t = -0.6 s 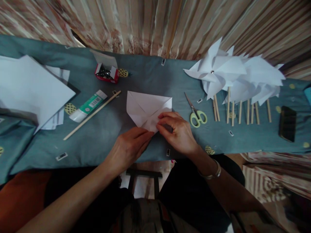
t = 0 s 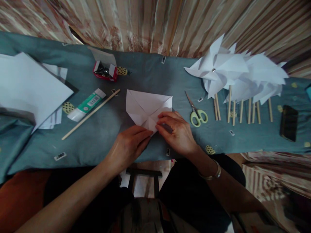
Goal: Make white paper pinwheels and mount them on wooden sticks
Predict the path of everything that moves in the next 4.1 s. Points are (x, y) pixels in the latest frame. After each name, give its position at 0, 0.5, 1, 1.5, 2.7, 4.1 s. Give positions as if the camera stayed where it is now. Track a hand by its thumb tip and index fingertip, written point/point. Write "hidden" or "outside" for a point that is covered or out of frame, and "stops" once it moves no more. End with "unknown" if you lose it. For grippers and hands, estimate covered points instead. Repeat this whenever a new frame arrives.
left hand: (151, 137)/(154, 134) (151, 137)/(154, 135) (152, 138)/(155, 135) (151, 137)/(155, 135) (154, 144)/(155, 145) (134, 134)/(144, 124)
right hand: (158, 125)/(156, 126) (158, 126)/(153, 127) (158, 127)/(154, 129) (160, 127)/(149, 121) (154, 128)/(145, 122) (171, 102)/(169, 89)

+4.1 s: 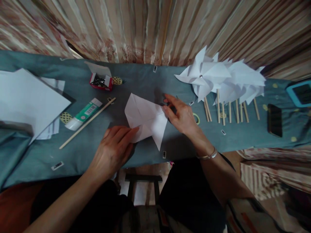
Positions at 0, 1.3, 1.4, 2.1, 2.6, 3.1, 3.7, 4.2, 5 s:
left hand: (130, 140)/(139, 129) (147, 140)/(148, 136) (148, 139)/(148, 137) (145, 138)/(147, 139) (145, 139)/(145, 140) (145, 142)/(152, 134) (145, 140)/(149, 133) stops
right hand: (164, 108)/(162, 96) (169, 123)/(165, 118) (168, 125)/(161, 121) (165, 135)/(157, 131) (162, 130)/(157, 131) (153, 123)/(149, 124) (148, 120)/(146, 121) (149, 122)/(147, 122) (152, 123)/(141, 120)

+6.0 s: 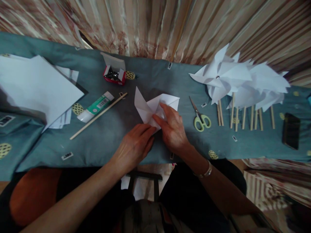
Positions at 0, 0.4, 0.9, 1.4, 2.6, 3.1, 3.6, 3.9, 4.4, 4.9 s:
white paper pinwheel without a stick: (153, 115) (153, 114) (152, 114) (152, 114) (155, 120) (154, 127) (156, 122) (156, 121) stops
left hand: (153, 137)/(158, 131) (153, 140)/(157, 132) (172, 171)/(172, 172) (175, 174)/(173, 176) (163, 155)/(164, 150) (156, 156)/(154, 153) (149, 148)/(148, 151) (151, 146)/(151, 145) (149, 144)/(148, 147) (149, 144)/(148, 147)
right hand: (160, 124)/(150, 119) (162, 123)/(151, 117) (163, 122)/(152, 117) (162, 124)/(151, 117) (179, 113)/(180, 98) (179, 129)/(177, 121) (183, 127)/(177, 121) (180, 127)/(174, 124) (185, 131)/(174, 130) (176, 139)/(167, 135)

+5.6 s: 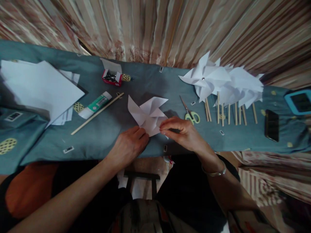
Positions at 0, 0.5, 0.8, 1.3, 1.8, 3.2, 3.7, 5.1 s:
left hand: (146, 139)/(146, 141) (148, 139)/(153, 131) (149, 138)/(155, 131) (148, 138)/(155, 130) (149, 137)/(154, 132) (147, 135)/(154, 130) (146, 136)/(153, 130) (128, 110)/(133, 109)
right hand: (161, 132)/(159, 134) (155, 120)/(153, 122) (152, 118)/(150, 120) (152, 119)/(151, 120) (153, 121)/(150, 124) (154, 121)/(144, 118) stops

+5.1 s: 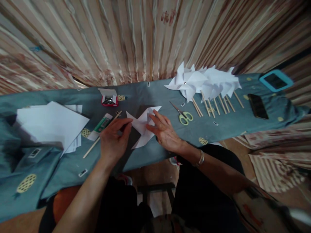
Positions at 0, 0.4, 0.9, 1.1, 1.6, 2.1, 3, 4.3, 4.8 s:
left hand: (130, 124)/(133, 122) (126, 126)/(131, 124) (126, 126)/(130, 125) (128, 126)/(132, 125) (126, 123)/(130, 122) (143, 139)/(142, 133) (152, 146)/(151, 136) (149, 144)/(153, 139) (149, 143)/(153, 139)
right hand: (153, 130)/(146, 127) (153, 131)/(145, 127) (152, 132)/(144, 128) (151, 132)/(144, 128) (156, 132)/(145, 126) (157, 132)/(148, 127) (156, 132)/(153, 132) (155, 131)/(156, 133) (155, 131)/(156, 134)

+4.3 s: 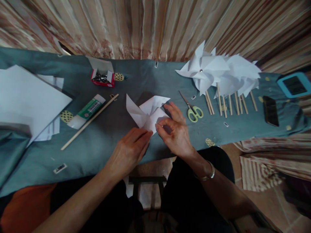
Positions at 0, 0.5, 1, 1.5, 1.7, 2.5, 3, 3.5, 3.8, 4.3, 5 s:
left hand: (149, 140)/(153, 135) (148, 139)/(154, 134) (149, 139)/(153, 134) (148, 138)/(152, 133) (148, 139)/(152, 133) (148, 138)/(152, 133) (148, 140)/(152, 134) (126, 127)/(125, 119) (128, 127)/(122, 111) (130, 123)/(126, 111) (134, 118)/(136, 114)
right hand: (158, 125)/(158, 128) (157, 125)/(157, 128) (159, 125)/(151, 119) (159, 126)/(148, 117) (159, 127)/(149, 119) (158, 126)/(148, 118) (155, 125)/(149, 122) (151, 132)/(147, 123) (150, 130)/(147, 122) (152, 125)/(147, 123) (156, 124)/(148, 121)

